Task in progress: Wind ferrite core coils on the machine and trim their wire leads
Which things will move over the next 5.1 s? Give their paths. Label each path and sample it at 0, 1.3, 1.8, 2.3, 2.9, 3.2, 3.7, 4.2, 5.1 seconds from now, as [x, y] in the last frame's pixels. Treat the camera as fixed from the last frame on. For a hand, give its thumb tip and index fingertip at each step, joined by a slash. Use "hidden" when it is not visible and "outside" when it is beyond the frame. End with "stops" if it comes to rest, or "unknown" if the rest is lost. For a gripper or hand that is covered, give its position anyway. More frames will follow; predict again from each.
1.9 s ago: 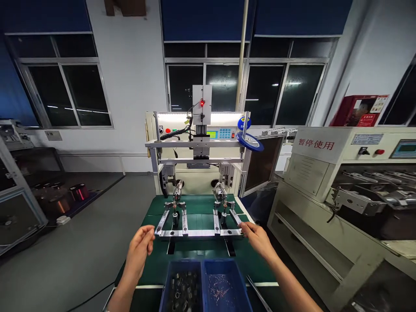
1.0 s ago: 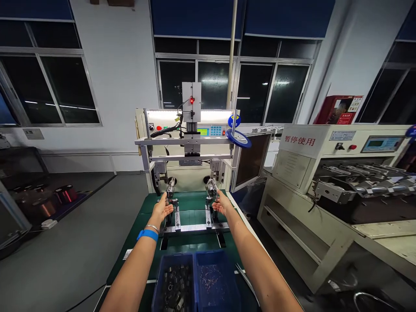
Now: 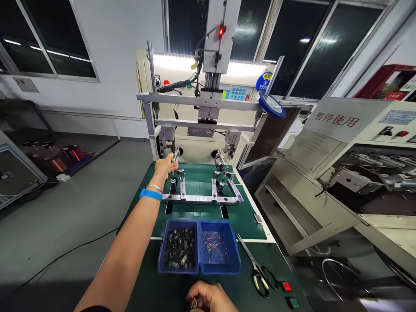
copper-wound ferrite coil: [194, 303] [191, 292] stops
copper-wound ferrite coil: [175, 159] [180, 293] stops
dark ferrite ring core: hidden [189, 249] [209, 203] [222, 173] stops
dark ferrite ring core: hidden hidden hidden hidden [176, 227] [176, 226] [179, 229] [174, 164] [173, 167]
left hand: [173, 154]/[175, 158] [170, 256]/[176, 250] [174, 238]/[179, 241] [173, 235]/[182, 233] [178, 230]/[177, 223] [180, 228]/[179, 222] [183, 233]/[184, 223] [175, 165]/[175, 163] [173, 170]/[174, 170]
right hand: outside/[187, 305] [187, 256]/[182, 244] [197, 253]/[189, 245] [219, 179]/[220, 175] [224, 170]/[226, 169] [223, 174]/[224, 174] stops

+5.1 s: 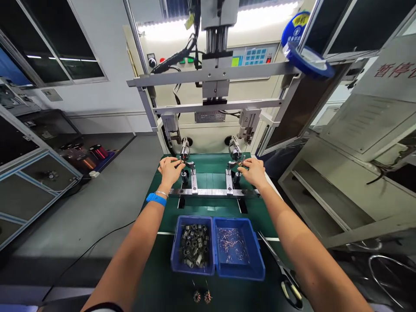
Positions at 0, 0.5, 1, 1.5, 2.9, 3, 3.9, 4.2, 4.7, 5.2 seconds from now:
left hand: [182, 164]/[183, 165] [183, 164]/[182, 165] [183, 167]/[184, 166] [183, 257]/[189, 264] [184, 161]/[181, 162] [184, 162]/[181, 164] [182, 166]/[181, 164] [182, 166]/[180, 166] [174, 177]/[173, 171] [120, 279]/[121, 273]
right hand: [238, 167]/[240, 167] [238, 167]/[240, 167] [239, 166]/[239, 167] [198, 265]/[195, 270] [235, 215]/[231, 214] [238, 196]/[236, 197] [239, 165]/[241, 165] [235, 164]/[237, 166] [248, 179]/[250, 175] [332, 304]/[325, 289]

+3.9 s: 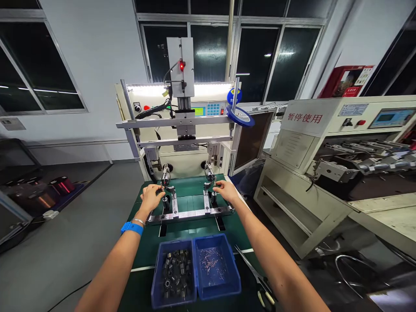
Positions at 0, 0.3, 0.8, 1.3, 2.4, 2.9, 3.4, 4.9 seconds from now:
small silver metal sleeve: hidden hidden hidden hidden outside outside outside [182, 294]
left hand: [163, 191]/[162, 188] [163, 191]/[161, 191] [155, 202]/[154, 197] outside outside outside unknown
right hand: [213, 185]/[215, 185] [211, 185]/[212, 186] [220, 196]/[222, 193] [295, 299]/[293, 290] outside outside outside outside

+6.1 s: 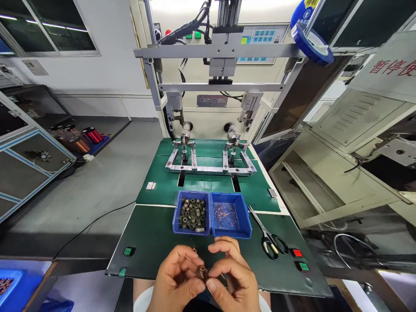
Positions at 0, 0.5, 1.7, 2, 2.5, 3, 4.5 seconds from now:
scissors with black and cream handles: [267, 236] [267, 236] [267, 236] [267, 236] [265, 233] [274, 235] [254, 237]
copper-wound ferrite coil: [202, 273] [202, 267] [213, 285] [212, 282] [215, 260] [221, 240] [233, 220]
left hand: [205, 282]/[197, 261] [203, 274]/[198, 265] [213, 286]/[219, 286] [220, 282]/[222, 296] [217, 257]/[218, 266] [221, 233]/[220, 239] [240, 219]/[232, 226]
right hand: [209, 277]/[209, 277] [214, 281]/[204, 279] [215, 273]/[212, 280] [212, 270]/[214, 280] [265, 234]/[263, 232] [278, 243]/[273, 235] [259, 245]/[248, 236]

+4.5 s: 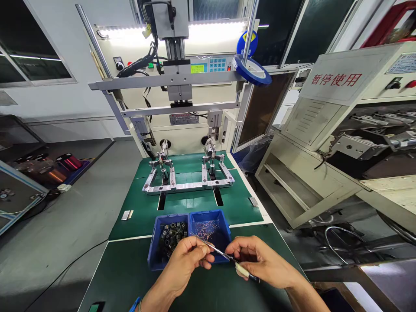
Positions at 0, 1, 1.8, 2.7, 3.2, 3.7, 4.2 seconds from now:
scissors with black and cream handles: [233, 261] [252, 254] stops
copper-wound ferrite coil: [205, 247] hidden hidden [132, 268] stops
copper-wound ferrite coil: [166, 296] [166, 296] [176, 294] outside outside [111, 309] outside
small silver metal sleeve: hidden hidden hidden outside [175, 307] [167, 260] [164, 260]
left hand: [212, 245]/[209, 251] [134, 261]/[139, 259] [148, 251]/[150, 237] [177, 304]/[180, 305] [169, 302]/[173, 304] [128, 293]/[138, 286] [162, 306]/[164, 302]
right hand: [238, 270]/[227, 259] [197, 284]/[204, 298] [184, 295]/[181, 292] outside [181, 300]/[178, 303] [174, 263]/[166, 261] [173, 293]/[168, 298]

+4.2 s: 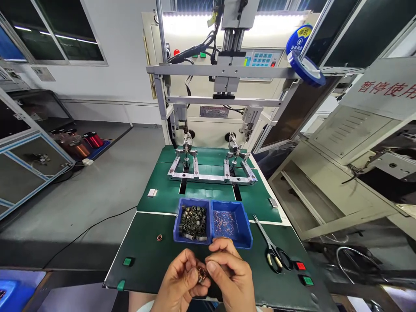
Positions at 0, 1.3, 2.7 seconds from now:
copper-wound ferrite coil: [201, 274] [216, 291] [229, 269]
left hand: [199, 268]/[195, 267] [223, 289]/[226, 307] [232, 262]/[229, 269]
right hand: [207, 260]/[201, 263] [221, 284]/[214, 291] [274, 256]/[270, 250]

